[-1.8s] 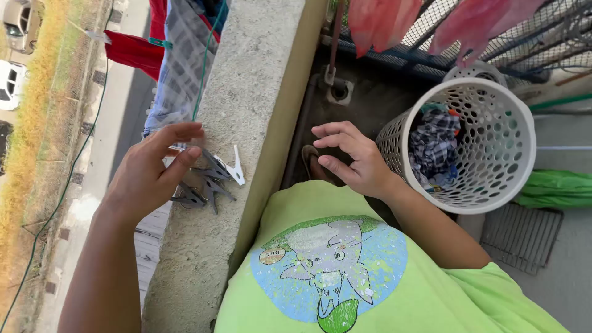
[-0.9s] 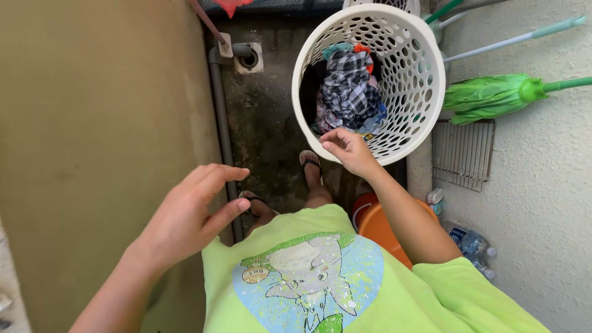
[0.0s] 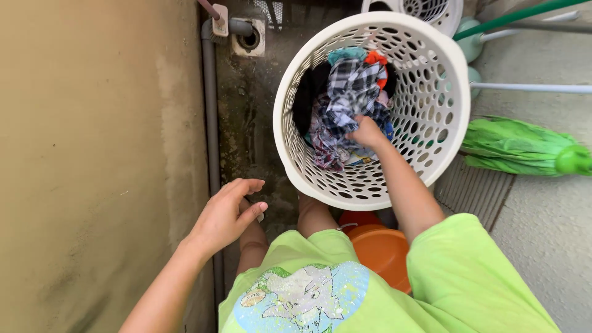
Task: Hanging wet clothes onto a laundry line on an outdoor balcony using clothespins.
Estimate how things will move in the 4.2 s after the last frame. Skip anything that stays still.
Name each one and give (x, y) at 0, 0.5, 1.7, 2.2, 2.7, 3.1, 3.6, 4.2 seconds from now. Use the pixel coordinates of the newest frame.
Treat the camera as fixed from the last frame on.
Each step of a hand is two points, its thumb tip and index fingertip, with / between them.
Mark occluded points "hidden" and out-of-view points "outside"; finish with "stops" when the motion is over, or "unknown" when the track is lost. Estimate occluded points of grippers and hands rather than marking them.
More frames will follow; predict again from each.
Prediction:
black and white plaid shorts: (352, 97) (346, 218) outside outside outside outside outside outside
left hand: (264, 205)/(260, 183) (265, 222)/(248, 179) unknown
right hand: (347, 137)/(355, 120) (432, 248)/(429, 215) outside unknown

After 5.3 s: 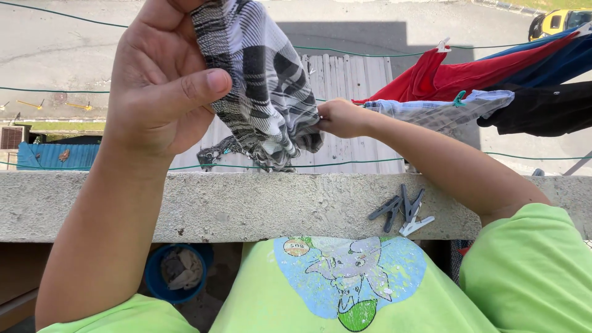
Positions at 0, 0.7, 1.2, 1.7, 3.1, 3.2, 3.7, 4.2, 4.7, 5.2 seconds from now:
black and white plaid shorts: (264, 88) (272, 77) (286, 85) (287, 53) (282, 111) (281, 112) (289, 115) (296, 106) (303, 122) (305, 122)
dark grey clothespin: hidden hidden hidden hidden hidden hidden hidden (332, 94) (326, 94) (311, 102)
left hand: (226, 80)/outside (175, 83)/(161, 43) (168, 72)/(164, 58) (209, 69)/(212, 47) (224, 108)/(220, 84) (224, 105)/(221, 83) (229, 106)/(221, 84) (278, 107)/(276, 86) (295, 115)/(295, 114) (299, 110)/(297, 111)
right hand: (315, 127)/(313, 121) (401, 36)/(407, 38) (422, 54)/(432, 54) unknown

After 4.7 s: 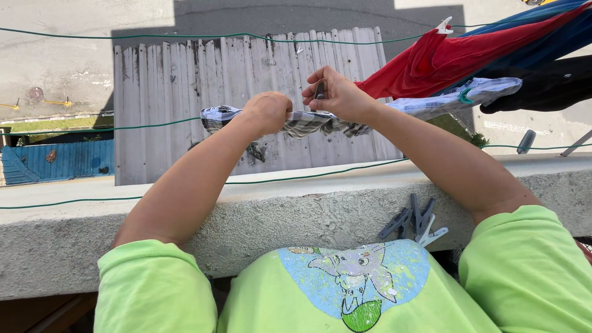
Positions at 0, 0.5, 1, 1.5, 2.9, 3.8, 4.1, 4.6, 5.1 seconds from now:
black and white plaid shorts: (296, 122) (299, 125) (281, 118) stops
red plaid shorts: hidden hidden hidden hidden (379, 311) outside outside outside outside
dark grey clothespin: (319, 91) (303, 101) (299, 90) stops
left hand: (287, 116)/(287, 113) (291, 112)/(289, 112) (304, 141)/(308, 102) (422, 297)/(453, 288) outside outside outside outside outside
right hand: (311, 103)/(308, 86) (303, 113)/(307, 100) (369, 113)/(375, 82) (480, 308)/(484, 288) (360, 332)/(359, 324) outside outside outside outside

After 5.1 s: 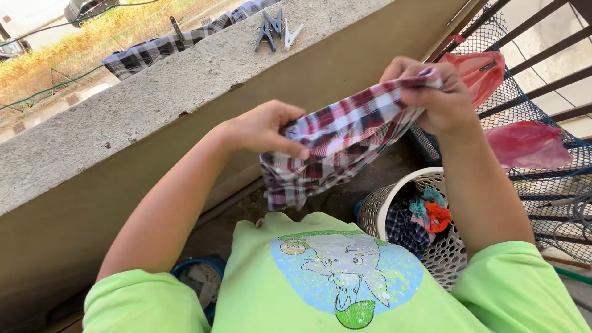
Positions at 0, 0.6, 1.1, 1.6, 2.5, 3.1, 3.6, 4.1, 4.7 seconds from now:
red plaid shorts: (342, 139) (330, 135) (331, 135) (314, 150) (214, 150) (130, 32) outside outside (1, 96)
left hand: (306, 155)/(313, 134) (257, 124)/(244, 114) (237, 117)/(236, 116) (221, 157)/(215, 150) (137, 111)/(142, 98) outside/(4, 57) outside outside outside
right hand: (397, 101)/(393, 100) (427, 137)/(421, 120) (432, 136)/(423, 126) (406, 139)/(406, 132) (238, 206)/(219, 191) (206, 18)/outside outside (56, 27)/(57, 19) (55, 51)/(38, 28)

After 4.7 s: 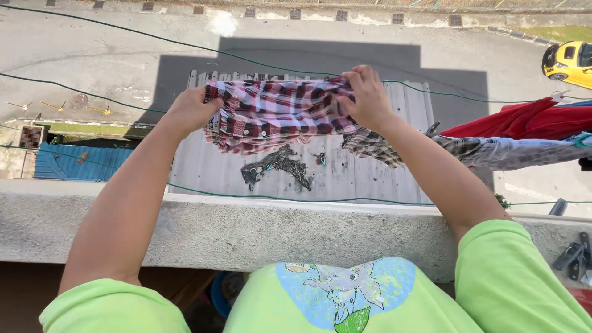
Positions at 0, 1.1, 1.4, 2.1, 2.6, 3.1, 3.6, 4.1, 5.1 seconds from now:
red plaid shorts: (278, 111) (261, 126) (284, 127) (274, 130) (269, 134) (283, 136) (297, 138) stops
dark grey clothespin: (586, 250) (586, 250) (586, 250) (586, 250) (586, 250) (586, 250) (586, 250) outside (517, 176)
left hand: (220, 101)/(214, 102) (216, 107)/(202, 84) (225, 118)/(224, 104) (216, 115)/(203, 95) (217, 120)/(214, 106) (231, 121)/(219, 104) (351, 174)/(343, 143) (477, 239)/(478, 204) (333, 235)/(330, 194)
right hand: (343, 100)/(347, 78) (342, 128)/(341, 125) (352, 110)/(352, 100) (349, 131)/(354, 127) (335, 140)/(331, 130) (343, 128)/(347, 117) (572, 197)/(586, 170) outside (540, 161)/(531, 166)

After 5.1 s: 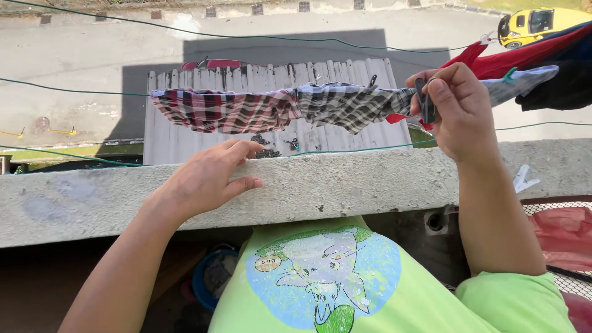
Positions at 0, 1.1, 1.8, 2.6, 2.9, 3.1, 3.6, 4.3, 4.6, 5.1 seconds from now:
red plaid shorts: (227, 109) (225, 112) (219, 122) (236, 113) (236, 113) (236, 113) (236, 113) hidden hidden hidden
dark grey clothespin: (425, 100) (235, 87) (230, 94) (230, 94) (230, 94) (230, 94) hidden hidden hidden hidden
left hand: (263, 183)/(259, 146) (214, 108)/(220, 94) (217, 108)/(216, 104) (301, 204)/(294, 176) (426, 236)/(425, 211) (468, 266)/(469, 241) (437, 309)/(442, 292) outside outside outside
right hand: (438, 80)/(434, 87) (237, 94)/(223, 73) (231, 99)/(219, 76) (384, 191)/(383, 165) (472, 224)/(478, 211) (504, 245)/(513, 236) outside/(468, 329) outside outside (429, 331)/(428, 330)

